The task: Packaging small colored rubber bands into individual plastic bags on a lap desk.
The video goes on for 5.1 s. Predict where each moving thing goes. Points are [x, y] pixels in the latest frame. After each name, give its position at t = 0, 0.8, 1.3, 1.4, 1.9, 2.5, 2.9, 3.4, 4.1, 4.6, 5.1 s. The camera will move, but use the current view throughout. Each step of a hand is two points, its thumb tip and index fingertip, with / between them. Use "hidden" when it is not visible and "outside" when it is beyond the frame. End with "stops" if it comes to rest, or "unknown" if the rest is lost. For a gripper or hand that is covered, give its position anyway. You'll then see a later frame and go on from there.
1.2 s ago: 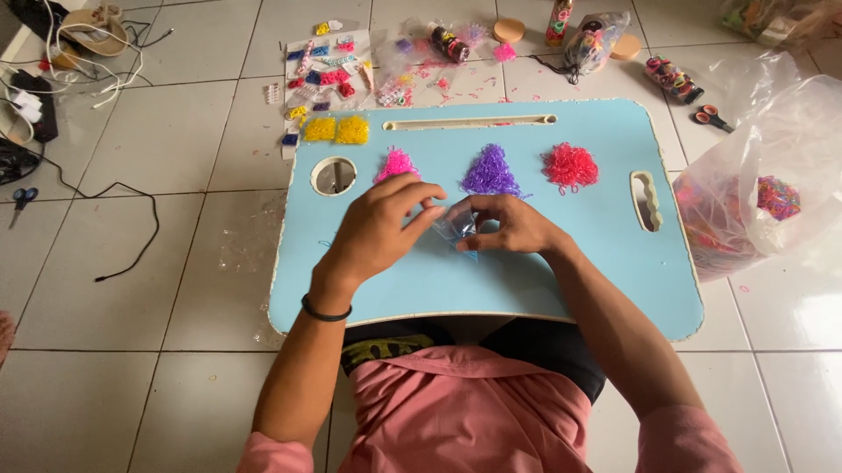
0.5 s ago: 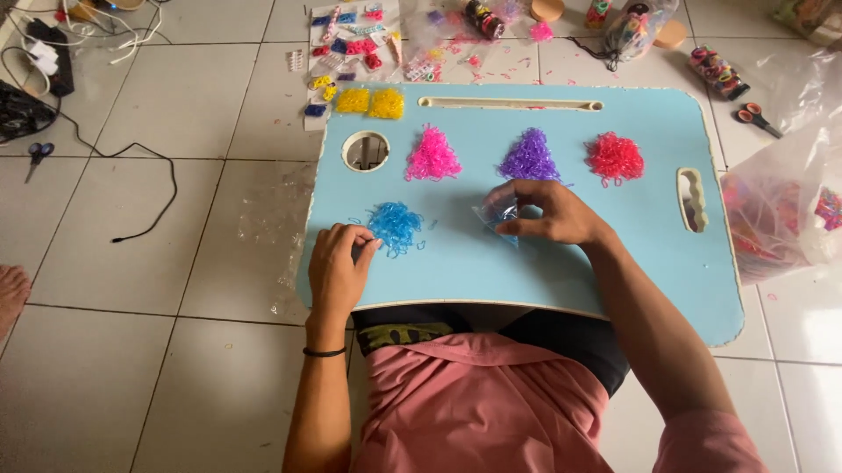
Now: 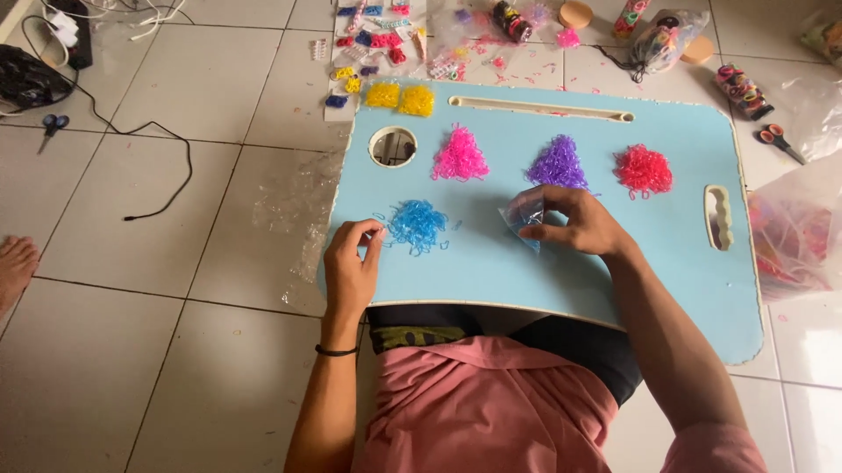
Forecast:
small clear plastic bag with blue rubber bands: [524, 218] [516, 225] [522, 225] [527, 226] [523, 228] [523, 227] [530, 230] [517, 210] [513, 209] [524, 247] [504, 210]
left hand: [384, 231]/[383, 229] [509, 200]/[506, 198] [515, 212]/[510, 213] [525, 219]/[521, 219] [519, 216]/[521, 216] [511, 208]/[516, 207] [524, 244]/[533, 200] [528, 236]/[509, 203] [512, 222]/[500, 221] [513, 246]/[507, 242] [502, 229]/[496, 223]
right hand: [522, 239]/[514, 210] [517, 248]/[509, 217] [516, 247]/[510, 217] [515, 244]/[510, 216] [516, 247]/[509, 217] [518, 246]/[511, 219] [529, 243]/[519, 225] [529, 224]/[521, 220] [520, 230]/[516, 224] [535, 218]/[531, 217] [512, 232]/[513, 230]

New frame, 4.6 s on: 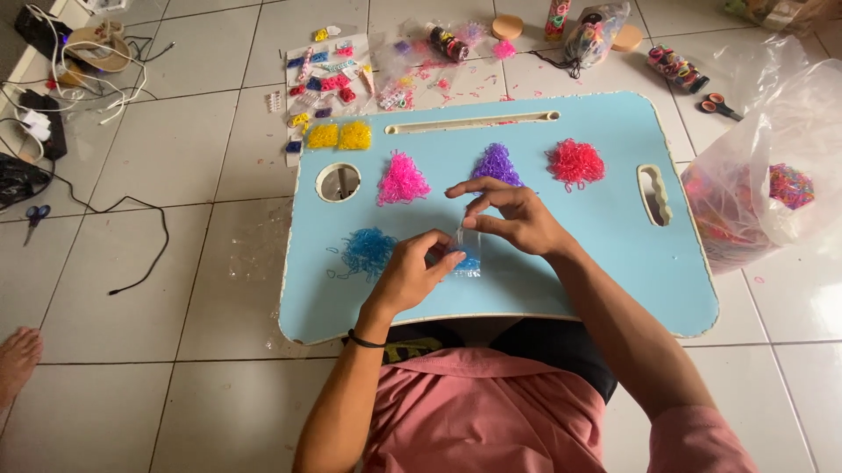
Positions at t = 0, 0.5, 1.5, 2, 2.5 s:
small clear plastic bag with blue rubber bands: [466, 254] [444, 222] [449, 223] [453, 208] [472, 219]
left hand: [456, 255]/[453, 251] [443, 240]/[440, 235] [445, 229]/[440, 226] [446, 227]/[444, 221] [444, 249]/[434, 221]
right hand: [468, 225]/[465, 225] [456, 241]/[458, 239] [462, 237]/[460, 231] [462, 232]/[465, 221] [477, 208]/[462, 205]

